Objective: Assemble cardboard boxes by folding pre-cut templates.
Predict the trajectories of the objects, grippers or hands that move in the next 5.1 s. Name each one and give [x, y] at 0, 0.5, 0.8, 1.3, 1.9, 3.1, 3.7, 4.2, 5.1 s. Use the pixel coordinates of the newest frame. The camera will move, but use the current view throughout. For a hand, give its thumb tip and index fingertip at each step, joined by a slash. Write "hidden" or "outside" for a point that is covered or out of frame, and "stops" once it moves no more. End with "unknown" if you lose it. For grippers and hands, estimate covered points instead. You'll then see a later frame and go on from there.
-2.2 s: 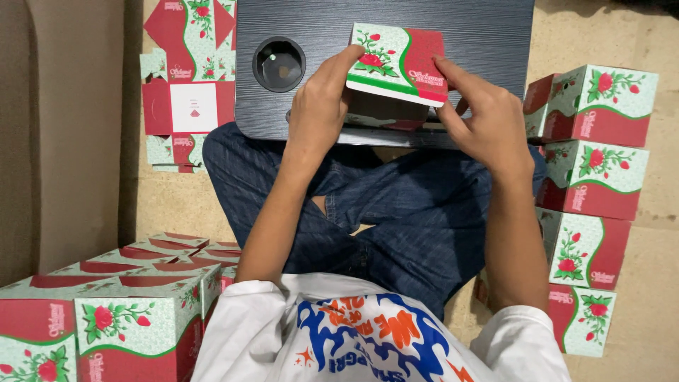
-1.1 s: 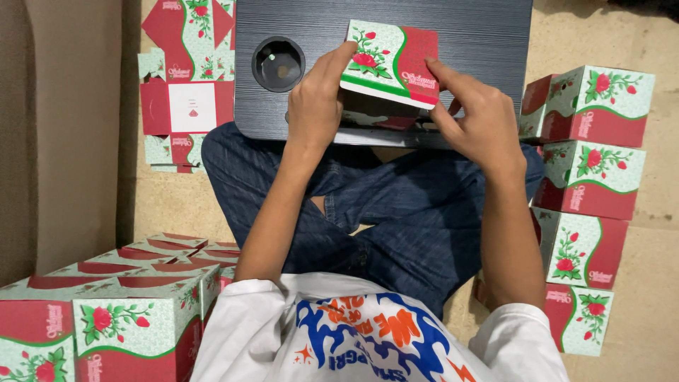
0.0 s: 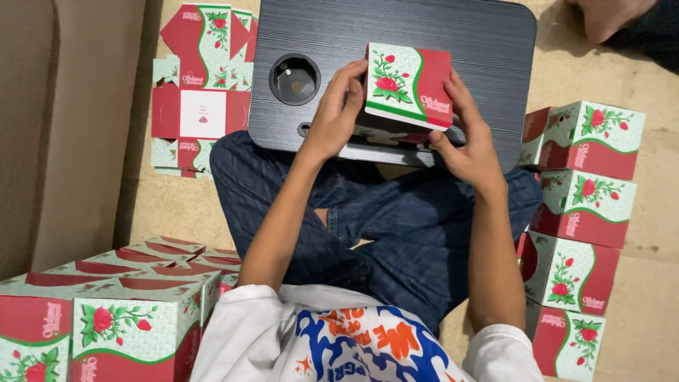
red and green rose-print box: [405, 92] [407, 96] [405, 97] [402, 98] [403, 107] [399, 108] [399, 94] [399, 95] [404, 96]
left hand: [357, 84]/[368, 65] [380, 88]/[364, 76] [378, 86]/[366, 60] [359, 76]/[355, 49] [360, 78]/[367, 55] [351, 81]/[341, 44] [365, 126]/[373, 114] [376, 135]/[369, 113] [389, 104]/[381, 62]
right hand: [434, 132]/[445, 83] [433, 136]/[444, 91] [429, 140]/[442, 92] [431, 135]/[443, 91] [440, 145]/[447, 101] [432, 145]/[440, 101] [431, 133]/[433, 113] [424, 139]/[426, 120] [432, 98]/[435, 60]

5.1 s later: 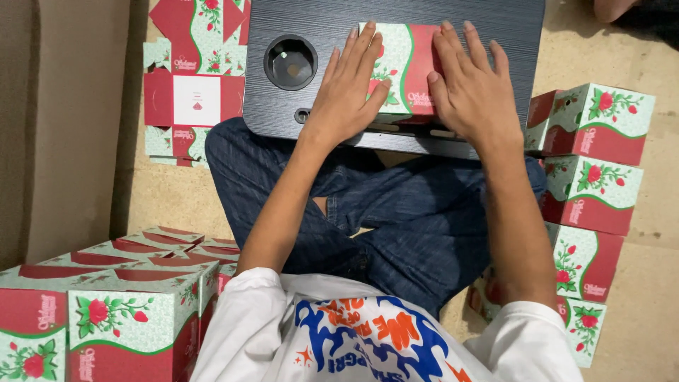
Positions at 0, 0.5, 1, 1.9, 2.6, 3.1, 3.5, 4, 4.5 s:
red and green rose-print box: [403, 72] [476, 73] [651, 115] [659, 115] stops
pre-cut cardboard box template: [196, 90] [196, 90] [196, 90] [196, 90] [202, 84] [211, 78] [213, 78] [208, 72] [173, 38]
left hand: [387, 82]/[380, 36] [376, 84]/[378, 37] [389, 103]/[378, 71] [332, 46]/[335, 40] [249, 111]/[208, 79] [248, 110]/[223, 73] [240, 108]/[224, 75] [240, 91]/[242, 94] [166, 36]/[166, 31]
right hand: [432, 74]/[437, 33] [459, 131]/[520, 80] [609, 119]/outside [566, 145]/[623, 141] [492, 152]/[505, 135] [448, 156]/[478, 127] stops

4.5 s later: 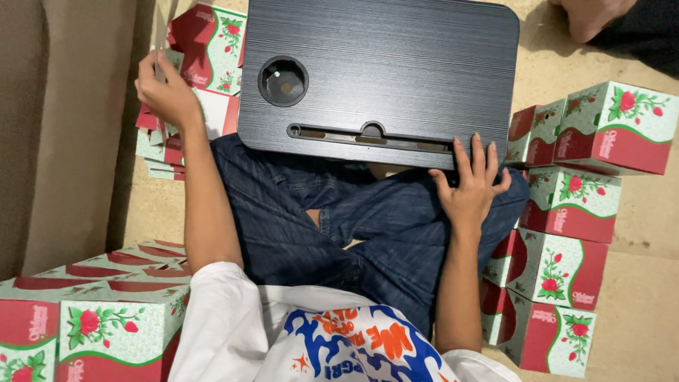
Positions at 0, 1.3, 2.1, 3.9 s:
pre-cut cardboard box template: [162, 58] [132, 55] [321, 66] [392, 71]
left hand: [156, 57]/[157, 52] [104, 71]/[89, 65] [259, 112]/[253, 111] [406, 360]/[422, 353]
right hand: [431, 167]/[457, 140] [435, 162]/[459, 136] [433, 165]/[461, 139] [472, 153]/[483, 140]

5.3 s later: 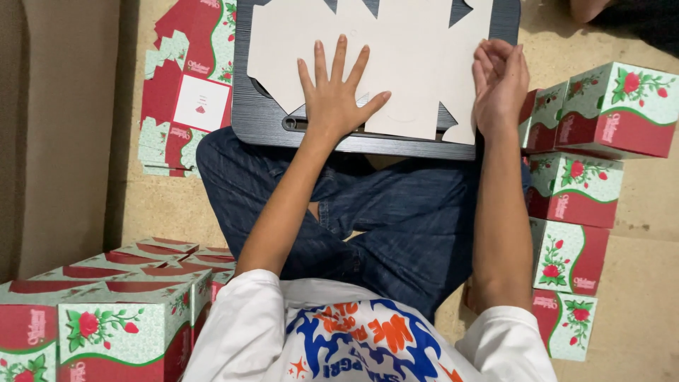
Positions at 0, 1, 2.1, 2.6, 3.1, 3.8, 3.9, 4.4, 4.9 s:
pre-cut cardboard box template: [371, 62] [353, 64] [351, 60] [351, 61] [350, 62] [348, 65] [350, 65] [355, 65] [351, 71]
left hand: [389, 97]/[367, 48] [419, 102]/[429, 88] [420, 104]/[421, 95] [420, 104]/[427, 93] [418, 107]/[420, 96] [419, 103]/[422, 96] [416, 99]/[421, 88] [411, 118]/[428, 124] [445, 119]/[425, 102]
right hand: [518, 50]/[492, 44] [450, 83]/[483, 57] [427, 104]/[419, 111] [434, 95]/[429, 104] [443, 93]/[433, 105] [475, 99]/[456, 96] [479, 100]/[461, 94] [481, 50]/[484, 37] [481, 51]/[471, 44]

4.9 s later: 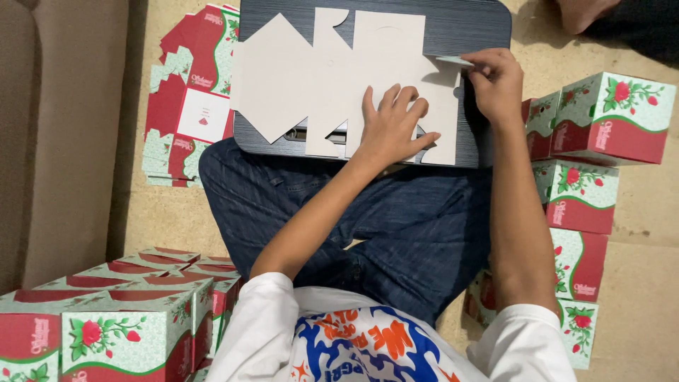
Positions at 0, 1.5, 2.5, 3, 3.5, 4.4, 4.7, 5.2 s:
left hand: [438, 130]/[418, 114] [424, 88]/[426, 59] [424, 89]/[425, 56] [424, 89]/[425, 56] [425, 88]/[427, 56] [432, 95]/[439, 53] [443, 96]/[436, 47] [429, 87]/[423, 48]
right hand: [471, 65]/[461, 59] [442, 85]/[428, 64] [451, 74]/[432, 66] [470, 82]/[448, 70] [478, 81]/[458, 67] [455, 83]/[460, 68] [441, 96]/[461, 63] [426, 150]/[454, 89]

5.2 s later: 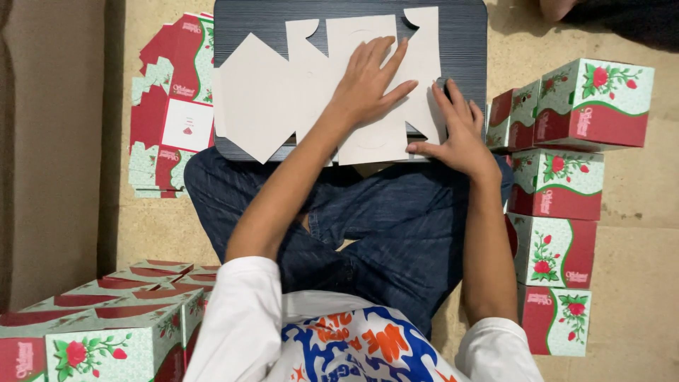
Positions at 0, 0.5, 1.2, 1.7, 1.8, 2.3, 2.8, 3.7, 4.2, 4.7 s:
left hand: [411, 84]/[402, 45] [380, 109]/[376, 64] [372, 85]/[377, 58] [394, 92]/[384, 62] [394, 92]/[384, 61] [394, 91]/[385, 61] [394, 90]/[385, 59] [393, 89]/[384, 56] [393, 89]/[383, 55] [393, 87]/[387, 49]
right hand: [411, 147]/[436, 84] [473, 76]/[469, 62] [376, 129]/[375, 110] [415, 47]/[419, 39] [415, 45]/[421, 38] [420, 45]/[425, 35] [416, 50]/[426, 7] [416, 91]/[409, 54] [415, 112]/[408, 80] [370, 133]/[395, 86]

